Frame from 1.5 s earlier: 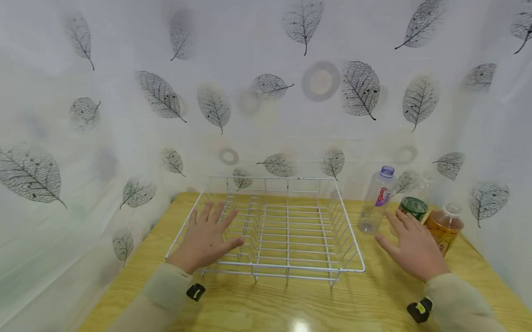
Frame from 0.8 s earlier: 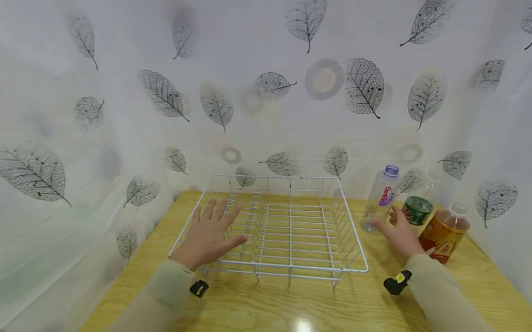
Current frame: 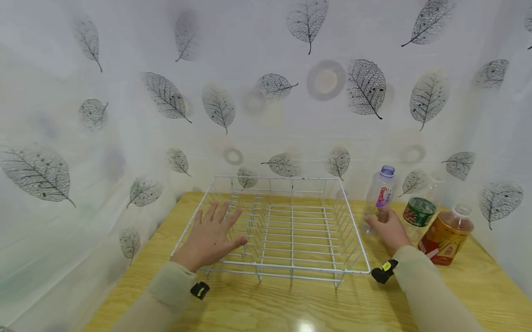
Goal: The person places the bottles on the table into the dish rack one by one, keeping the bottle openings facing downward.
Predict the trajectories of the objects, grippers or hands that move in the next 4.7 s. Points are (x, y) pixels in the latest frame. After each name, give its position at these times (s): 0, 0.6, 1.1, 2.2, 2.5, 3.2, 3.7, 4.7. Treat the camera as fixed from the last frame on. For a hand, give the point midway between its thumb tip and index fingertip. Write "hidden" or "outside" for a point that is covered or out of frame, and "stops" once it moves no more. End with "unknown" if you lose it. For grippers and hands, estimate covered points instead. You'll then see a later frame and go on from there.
clear bottle with purple and red label: (379, 199) (374, 189) (349, 185) (302, 213) (301, 214) (298, 214) (300, 201) (307, 214)
right hand: (373, 212) (376, 206) (365, 204) (315, 214) (312, 215) (313, 211) (332, 186) (299, 188)

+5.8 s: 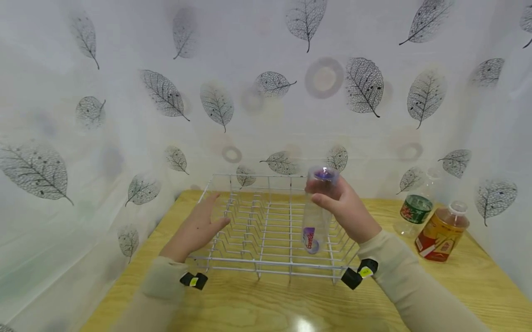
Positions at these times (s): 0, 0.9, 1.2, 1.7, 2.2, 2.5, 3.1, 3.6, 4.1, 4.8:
clear bottle with purple and red label: (318, 211) (320, 205) (312, 198) (301, 179) (288, 172) (285, 174) stops
left hand: (224, 205) (193, 217) stops
right hand: (310, 186) (317, 175) (309, 167) (300, 152) (292, 150) (288, 154) (286, 159) (290, 158) (306, 148) (367, 153)

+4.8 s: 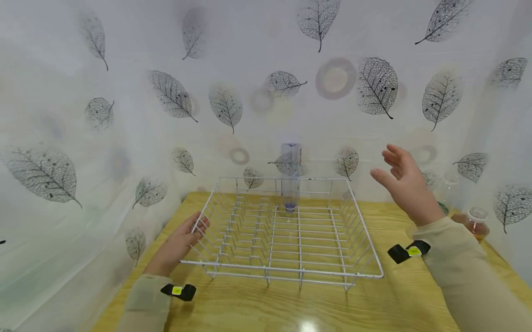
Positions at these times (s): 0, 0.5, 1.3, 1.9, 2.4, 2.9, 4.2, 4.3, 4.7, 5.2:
bottle with red and yellow label: (463, 234) (463, 234) (463, 234) (459, 240) (463, 243) (478, 233) (338, 210) (325, 214) (303, 234) (298, 237)
left hand: (199, 222) (199, 222) (199, 222) (198, 223) (199, 223) (199, 222) (270, 214) (279, 218) (301, 235) (303, 239)
right hand: (382, 156) (451, 179) (487, 225) (459, 237) (452, 239) (466, 228) (341, 213) (333, 219) (312, 233) (305, 237)

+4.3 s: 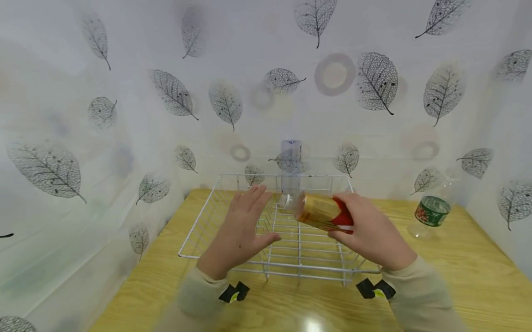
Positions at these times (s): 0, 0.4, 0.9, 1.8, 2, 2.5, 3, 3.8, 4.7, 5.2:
bottle with red and yellow label: (318, 210) (296, 230) (292, 233) (294, 223) (303, 219) (310, 222) (312, 225) (319, 222) (330, 211) (322, 182)
left hand: (276, 214) (297, 232) (300, 235) (295, 224) (300, 223) (309, 225) (306, 226) (214, 211) (201, 216) (200, 216)
right hand: (330, 216) (308, 229) (302, 233) (315, 210) (319, 204) (309, 211) (309, 213) (317, 208) (334, 194) (325, 165)

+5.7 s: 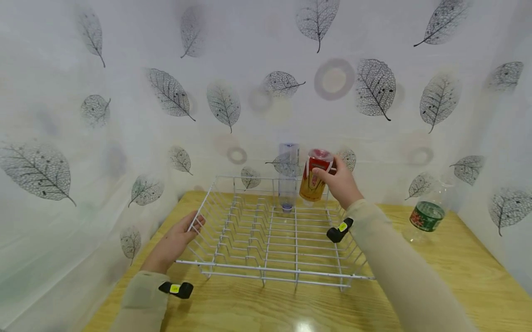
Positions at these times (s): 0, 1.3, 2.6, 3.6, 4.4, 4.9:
right hand: (319, 161) (311, 170) (355, 154) (456, 190) (426, 216) (425, 222)

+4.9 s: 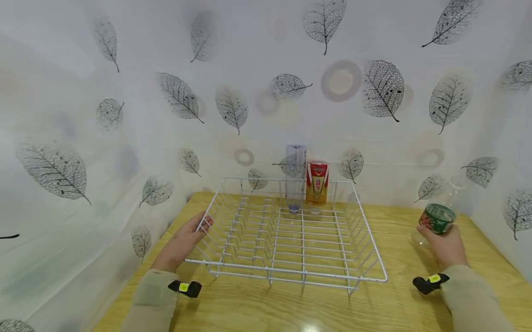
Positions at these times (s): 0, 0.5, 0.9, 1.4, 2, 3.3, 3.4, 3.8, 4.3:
clear bottle with green label: (438, 216) (435, 211) (423, 198) (373, 195) (311, 217) (295, 235) (293, 234) (296, 225) (307, 225)
left hand: (204, 220) (204, 220) (205, 218) (215, 209) (269, 219) (299, 235) (297, 234) (295, 228) (305, 229)
right hand: (435, 224) (429, 219) (418, 208) (378, 206) (326, 222) (309, 235) (309, 233) (322, 213) (326, 208)

